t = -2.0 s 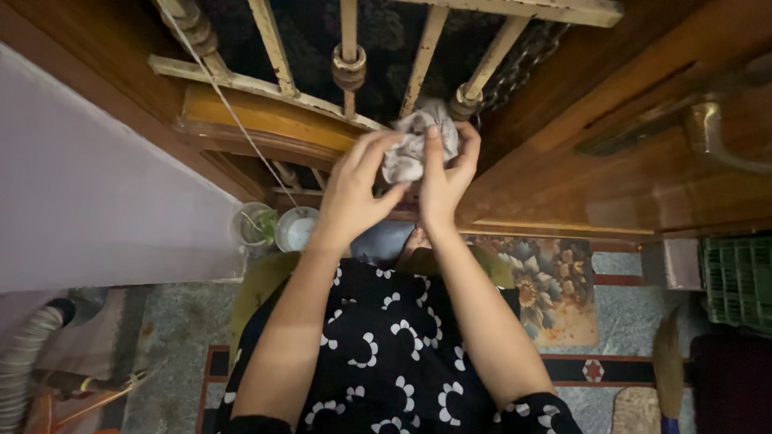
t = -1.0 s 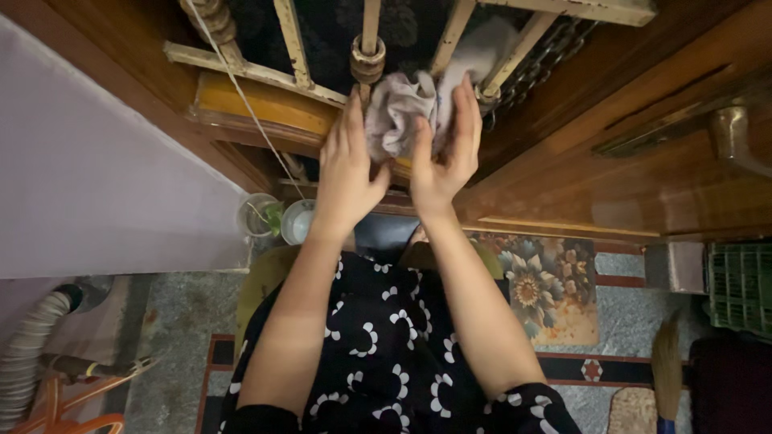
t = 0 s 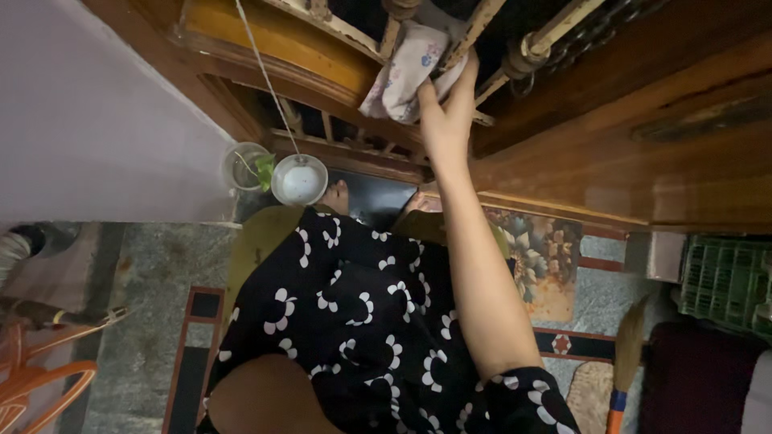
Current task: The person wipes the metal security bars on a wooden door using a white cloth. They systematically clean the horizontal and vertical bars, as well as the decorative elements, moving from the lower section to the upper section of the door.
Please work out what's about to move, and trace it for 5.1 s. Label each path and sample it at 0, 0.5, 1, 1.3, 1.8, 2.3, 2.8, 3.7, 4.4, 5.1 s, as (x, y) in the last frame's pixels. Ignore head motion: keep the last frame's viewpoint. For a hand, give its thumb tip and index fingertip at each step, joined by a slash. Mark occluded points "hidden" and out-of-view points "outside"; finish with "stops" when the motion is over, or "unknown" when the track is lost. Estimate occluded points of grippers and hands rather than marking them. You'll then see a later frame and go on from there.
white patterned cloth: (413, 72) (423, 68) (415, 73) (409, 72) (429, 69) (441, 109) (317, 46) (321, 40) (450, 126) (435, 99)
left hand: (428, 235)/(402, 155) (417, 233)/(401, 160) (407, 222)/(399, 157) (360, 197)/(349, 117) (409, 133)/(389, 44) (442, 145)/(417, 74) (339, 55)/(281, 25) (339, 52)/(308, 12) (446, 156)/(444, 127) (427, 120)/(403, 82)
right hand: (426, 81)/(468, 41) (440, 78)/(477, 36) (428, 81)/(466, 42) (432, 67)/(469, 30) (434, 72)/(483, 37) (459, 85)/(452, 97) (468, 79)/(462, 55) (468, 77)/(462, 65) (475, 131)/(470, 114) (457, 93)/(434, 80)

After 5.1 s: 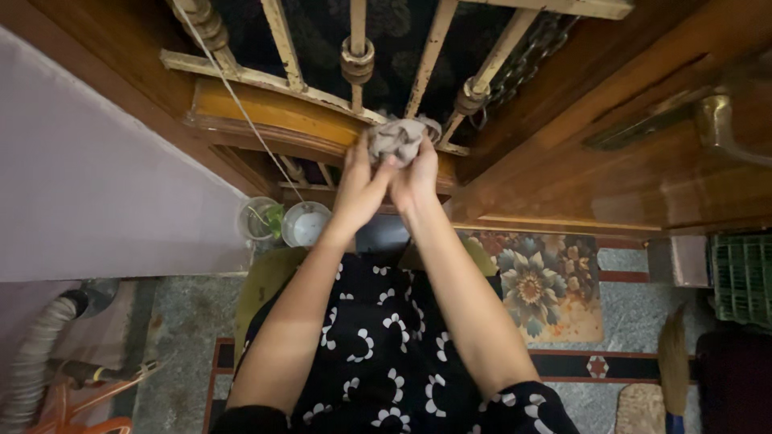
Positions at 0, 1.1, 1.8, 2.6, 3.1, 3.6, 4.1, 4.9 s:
white patterned cloth: (401, 137) (211, 91) (344, 125) (311, 104) (333, 152) (300, 102) (315, 126) (364, 130)
left hand: (393, 158)/(369, 126) (216, 104)/(182, 85) (330, 141)/(308, 123) (340, 127)/(333, 99) (357, 174)/(359, 159) (309, 116)/(305, 82) (342, 149)/(352, 133) (352, 118)/(332, 88)
right hand: (422, 129)/(399, 121) (316, 161)/(305, 154) (370, 141)/(363, 138) (371, 137)/(364, 136) (371, 145)/(369, 145) (378, 138)/(372, 135) (380, 136)/(373, 137) (383, 140)/(373, 121)

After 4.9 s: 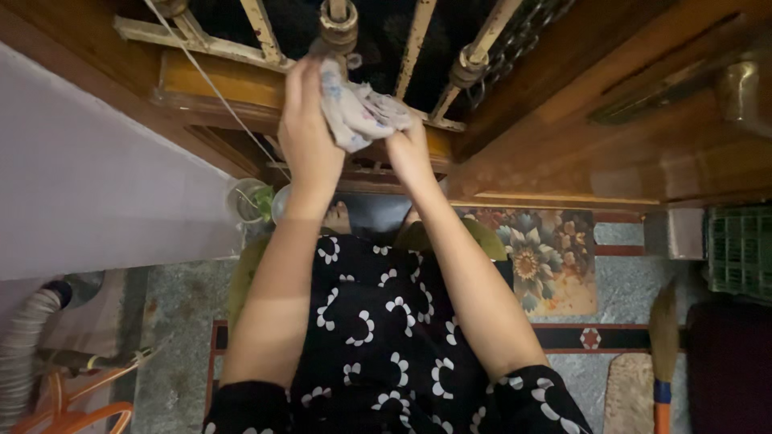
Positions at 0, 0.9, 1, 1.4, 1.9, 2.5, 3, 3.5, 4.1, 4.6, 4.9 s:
white patterned cloth: (359, 108) (371, 147) (371, 142) (388, 112) (396, 124) (401, 168) (424, 139) (383, 112) (325, 99) (364, 118) (450, 140)
left hand: (346, 96)/(324, 63) (369, 154)/(355, 139) (362, 146)/(352, 123) (397, 115)/(374, 78) (394, 120)/(382, 91) (410, 154)/(400, 139) (415, 168)/(387, 133) (364, 125)/(347, 100) (319, 116)/(289, 93) (352, 136)/(332, 95) (365, 134)/(354, 103)
right hand: (379, 120)/(369, 99) (381, 115)/(372, 116) (385, 112)/(374, 115) (396, 118)/(386, 113) (412, 105)/(392, 111) (403, 116)/(396, 118) (465, 132)/(439, 116) (420, 100)/(387, 92) (348, 101)/(328, 91) (391, 128)/(387, 114) (481, 133)/(472, 124)

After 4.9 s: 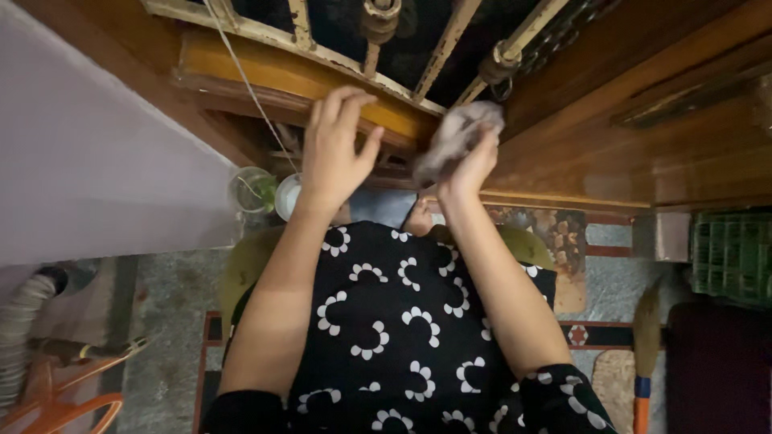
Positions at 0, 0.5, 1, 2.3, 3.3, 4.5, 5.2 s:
white patterned cloth: (458, 139) (440, 139) (402, 128) (471, 90) outside outside outside
left hand: (378, 131)/(369, 98) (319, 110)/(274, 66) (329, 109)/(281, 70) (349, 113)/(317, 53) (315, 89)/(294, 26) outside unknown
right hand: (490, 132)/(481, 122) (383, 121)/(392, 146) (337, 147)/(370, 144) (473, 93)/(507, 73) outside outside unknown

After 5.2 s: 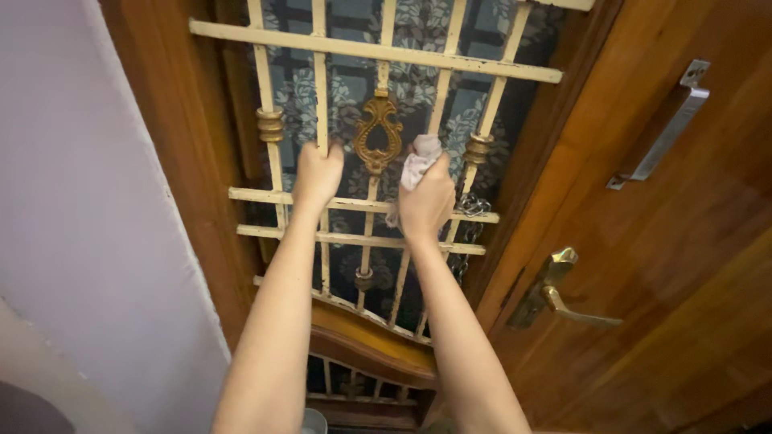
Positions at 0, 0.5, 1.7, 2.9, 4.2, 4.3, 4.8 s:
white patterned cloth: (419, 164) (414, 190) (414, 182) (426, 152) (428, 151) (429, 153) (437, 128)
left hand: (336, 141)/(335, 154) (333, 141)/(333, 157) (332, 136)/(332, 152) (336, 131)/(331, 140) (338, 141)/(323, 137) (337, 141)/(319, 132) (337, 156)/(324, 150)
right hand: (410, 154)/(429, 159) (406, 156)/(398, 158) (401, 144)/(395, 149) (433, 114)/(439, 116) (421, 133)/(431, 131) (422, 134)/(429, 131) (438, 104)/(452, 88)

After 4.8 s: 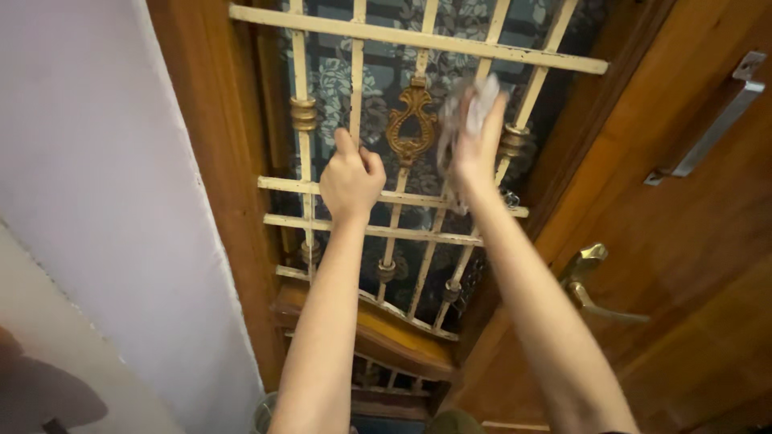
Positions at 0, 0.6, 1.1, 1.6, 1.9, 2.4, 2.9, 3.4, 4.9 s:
white patterned cloth: (468, 123) (452, 153) (459, 159) (450, 188) (457, 192) (464, 202) (462, 218) (468, 230) (378, 246)
left hand: (364, 149)/(351, 142) (364, 158)/(351, 149) (369, 183)/(349, 156) (362, 217)/(350, 179) (365, 218)/(354, 180) (366, 219)/(357, 181) (367, 223)/(357, 185) (368, 229)/(360, 192) (365, 227)/(352, 197)
right hand: (472, 98)/(485, 82) (461, 124)/(451, 129) (454, 140)/(461, 136) (443, 192)/(462, 174) (445, 212)/(454, 192) (423, 207)/(425, 202) (416, 219)/(425, 198) (411, 227)/(417, 212) (382, 211)/(384, 202)

